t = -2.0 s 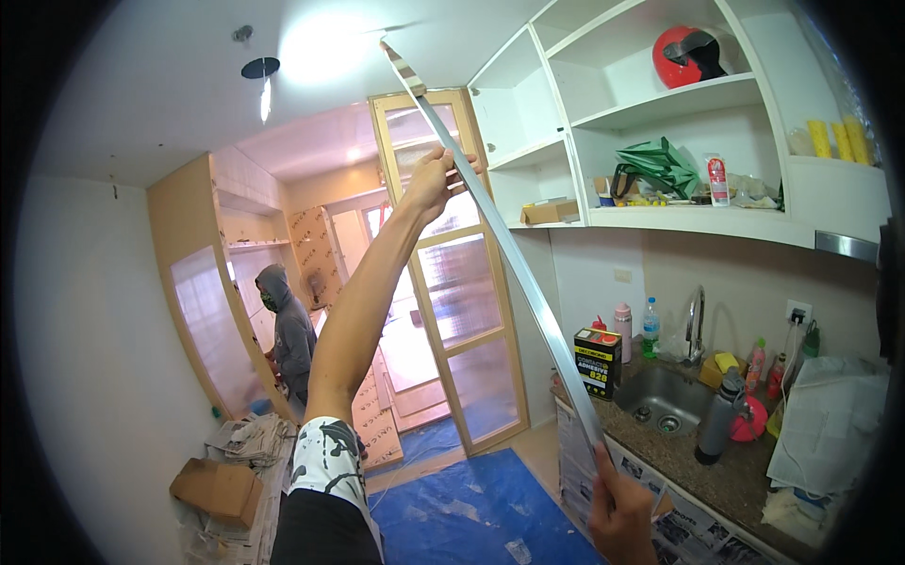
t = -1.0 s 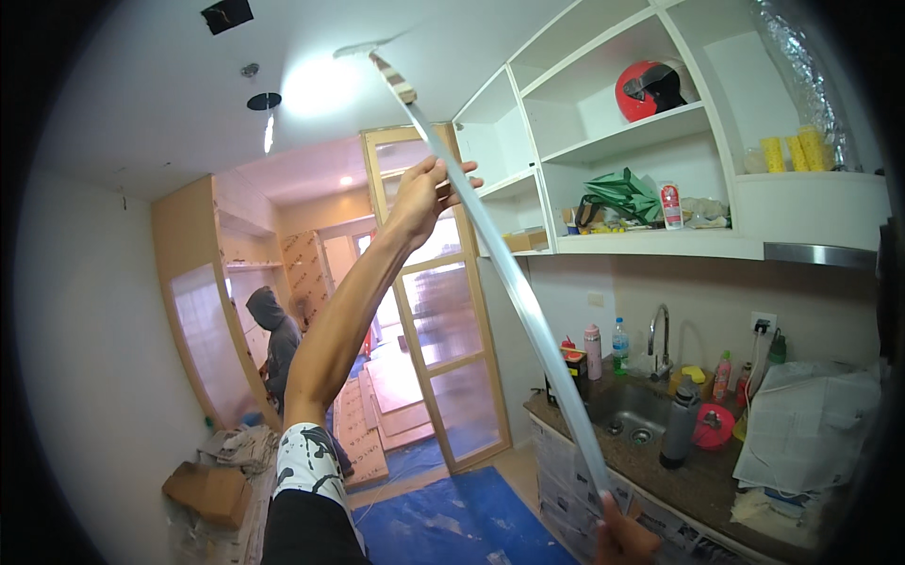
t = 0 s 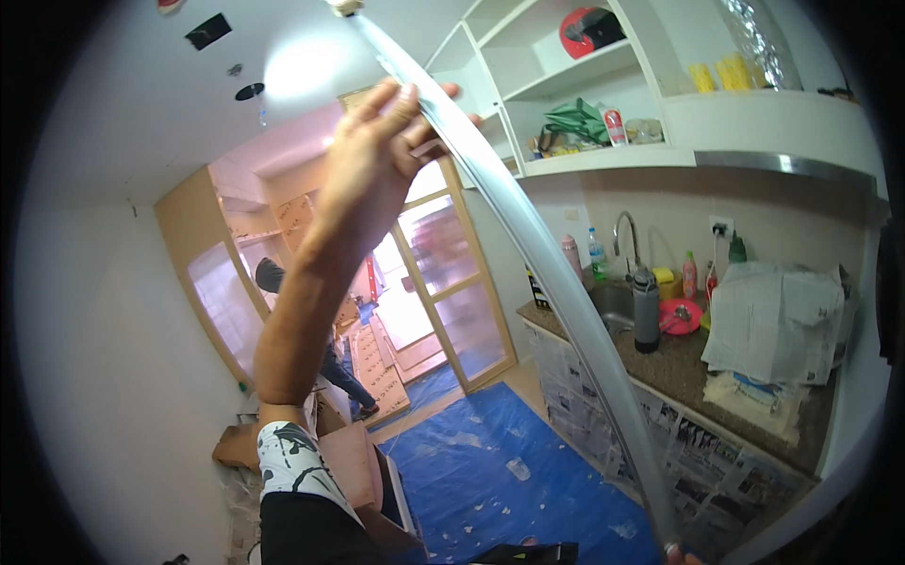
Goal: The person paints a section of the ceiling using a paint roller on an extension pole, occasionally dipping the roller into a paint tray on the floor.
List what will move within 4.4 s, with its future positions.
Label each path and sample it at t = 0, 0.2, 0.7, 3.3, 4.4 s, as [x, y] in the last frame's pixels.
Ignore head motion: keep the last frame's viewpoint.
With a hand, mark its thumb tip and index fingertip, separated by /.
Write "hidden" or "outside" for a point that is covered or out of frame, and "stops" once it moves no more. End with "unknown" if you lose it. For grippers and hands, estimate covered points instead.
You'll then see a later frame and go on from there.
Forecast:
paint roller on long silver extension pole: [509, 198] [485, 201] [400, 211] [596, 118] [419, 177]
left hand: [417, 86]/[440, 81] [387, 79]/[412, 78] [361, 134]/[379, 132] [445, 26]/[476, 25] [392, 139]/[400, 135]
right hand: outside/[673, 543] [649, 548]/[655, 519] [503, 422]/[499, 385] unknown

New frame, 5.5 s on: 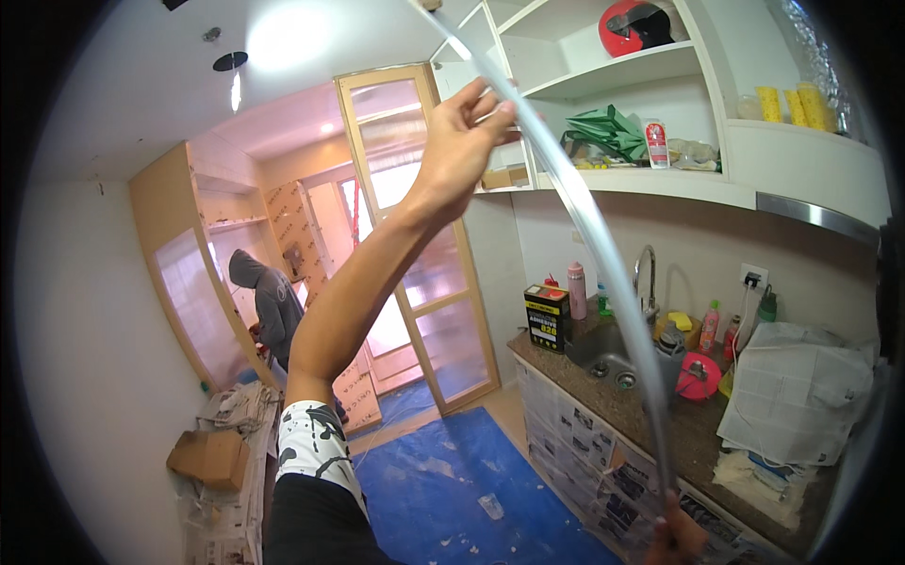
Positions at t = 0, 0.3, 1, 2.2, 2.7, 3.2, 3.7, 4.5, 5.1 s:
paint roller on long silver extension pole: [573, 191] [740, 199] [548, 164] [581, 152] [748, 213] [588, 512] outside outside outside
left hand: [507, 105]/[508, 88] [693, 103]/[661, 68] [481, 87]/[483, 80] [554, 121]/[535, 86] [740, 103]/[686, 75] [495, 331]/[504, 339] [434, 476]/[435, 478] [524, 531]/[519, 533] outside
right hand: [661, 518]/[666, 495] outside/[758, 564] [663, 389]/[662, 352] [670, 477]/[676, 454] outside outside outside outside outside

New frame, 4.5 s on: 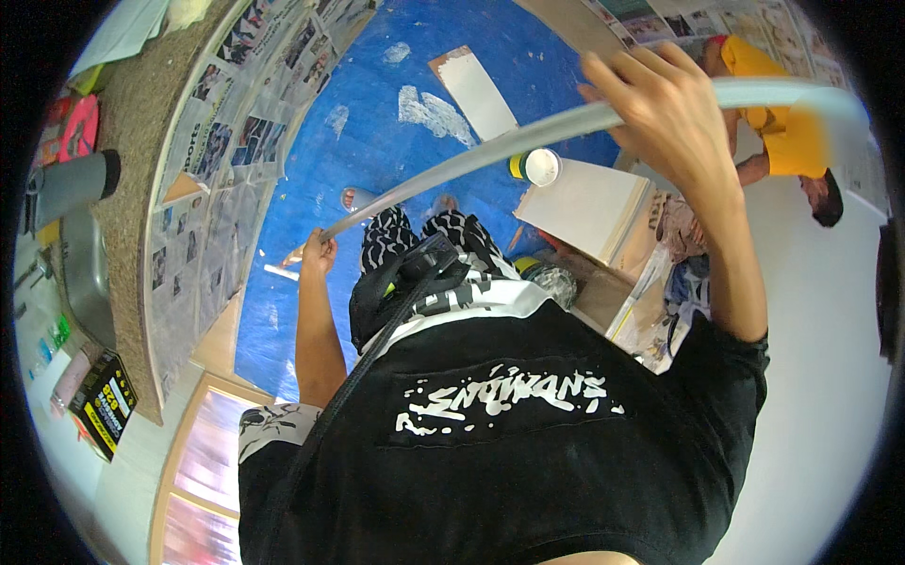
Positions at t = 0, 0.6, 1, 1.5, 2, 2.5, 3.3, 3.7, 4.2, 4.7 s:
paint roller on long silver extension pole: [488, 153] [588, 318] [588, 368] [511, 398] [522, 439] [541, 444] [490, 558] [434, 533] [443, 555] [421, 557]
left hand: [315, 227]/[321, 231] [396, 203]/[399, 205] [483, 228]/[485, 232] [515, 302]/[506, 316] [444, 249]/[427, 247] [405, 238]/[395, 233] [503, 291]/[524, 282] [569, 334]/[575, 333] unknown
right hand: [602, 92]/[603, 70] [749, 392]/[758, 393] [700, 491]/[709, 493] [518, 483]/[522, 480] [506, 532]/[515, 520] [530, 531]/[541, 519] [522, 507]/[521, 511] [506, 506]/[506, 512] [488, 506]/[487, 513] [469, 513]/[466, 516]

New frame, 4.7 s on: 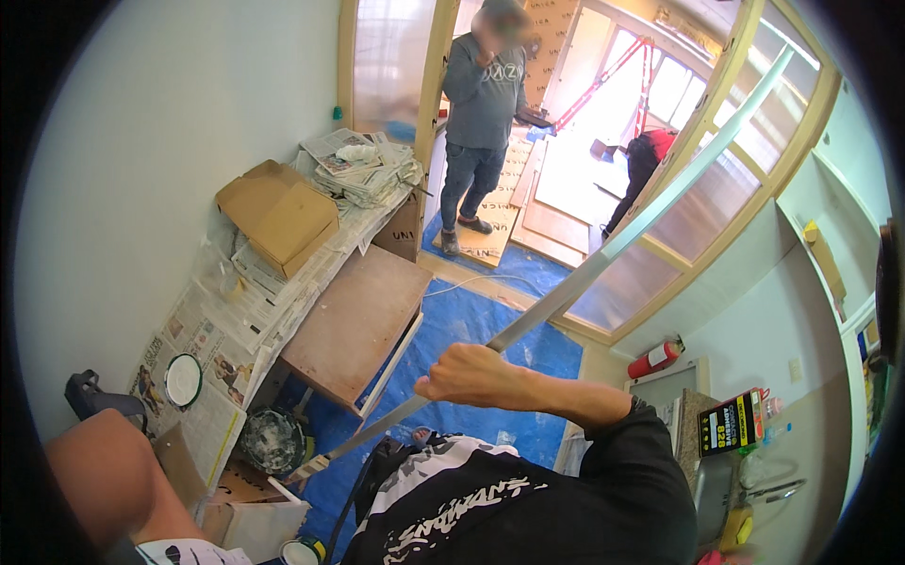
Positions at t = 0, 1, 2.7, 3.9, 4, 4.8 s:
paint roller on long silver extension pole: [530, 319] [543, 330] [518, 329] [502, 358] stops
left hand: outside [482, 495]/[460, 438] [157, 487]/[144, 455] [310, 490]/[323, 481] [311, 489]/[323, 481] [333, 488]/[341, 486]
right hand: [444, 382]/[450, 381] [444, 394]/[445, 391] [429, 395]/[424, 390] [431, 424]/[426, 417] [433, 423]/[427, 417] [447, 419]/[424, 411]

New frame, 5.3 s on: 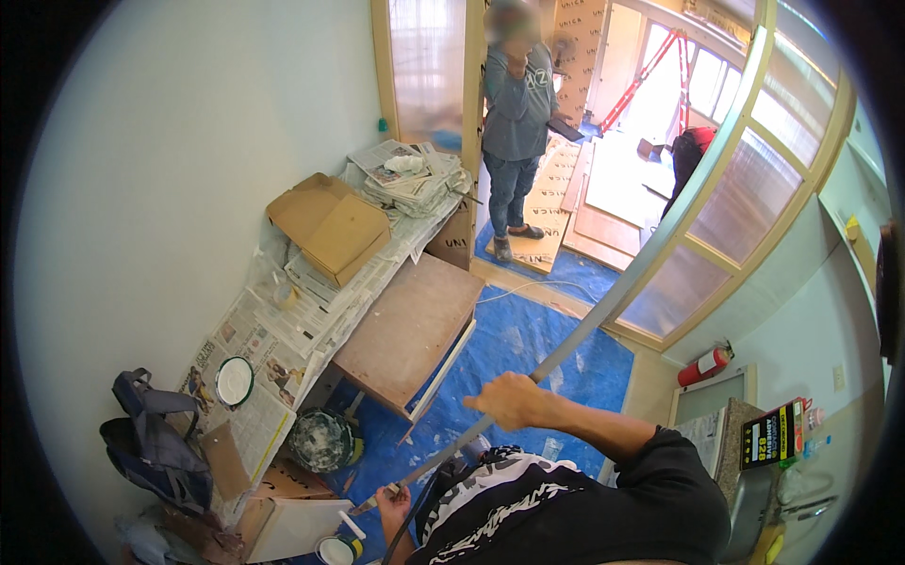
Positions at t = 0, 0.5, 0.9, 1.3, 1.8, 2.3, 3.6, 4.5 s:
paint roller on long silver extension pole: [552, 362] [539, 367] [536, 373] [533, 376] [530, 379] [535, 376] [388, 463] [326, 453]
left hand: [380, 486]/[387, 486] [387, 478]/[392, 480] [391, 472]/[395, 472] [397, 471]/[403, 472] [398, 474]/[402, 474] [401, 471]/[405, 471] outside [456, 541]/[457, 537]
right hand: [499, 415]/[477, 404] [481, 422]/[464, 412] [463, 439]/[458, 434] [450, 454]/[442, 448] [449, 458]/[451, 455] [452, 457]/[451, 453] [383, 485]/[366, 489] [327, 476]/[322, 477]

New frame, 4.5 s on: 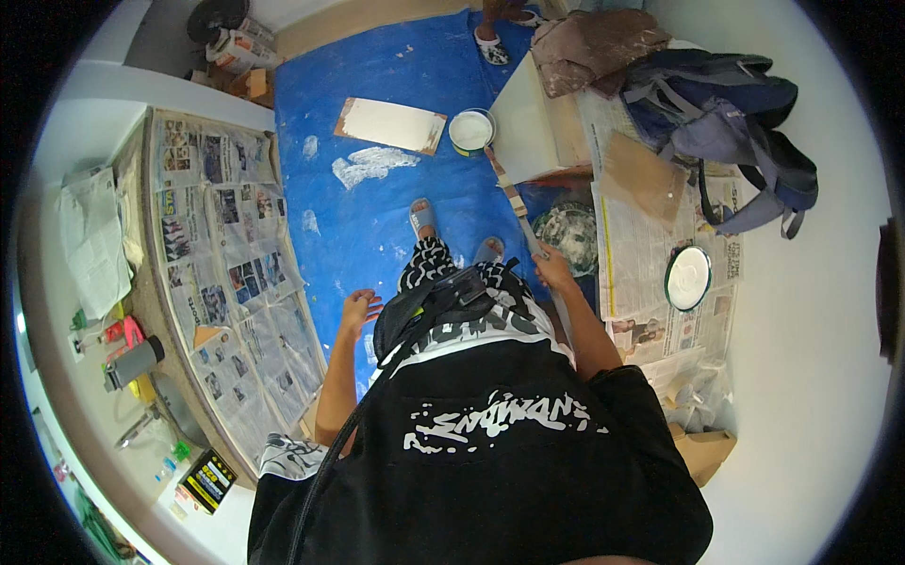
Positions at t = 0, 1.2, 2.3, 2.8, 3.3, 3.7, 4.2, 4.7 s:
paint roller on long silver extension pole: [552, 280] [552, 276] [532, 209] [486, 100] [518, 64] [535, 57] [521, 33] [542, 51]
left hand: [370, 292]/[374, 291] [379, 308]/[380, 307] [371, 309]/[374, 307] [451, 344]/[452, 342] [498, 277]/[499, 277] [526, 272]/[527, 274] [553, 258]/[552, 260] [541, 262]/[540, 263]
right hand: [534, 257]/[538, 242] [531, 244]/[535, 231] [484, 181]/[482, 168] [431, 103]/[431, 102] [487, 73]/[479, 70] [514, 65]/[506, 65] [476, 48]/[478, 49] [509, 62]/[504, 64]

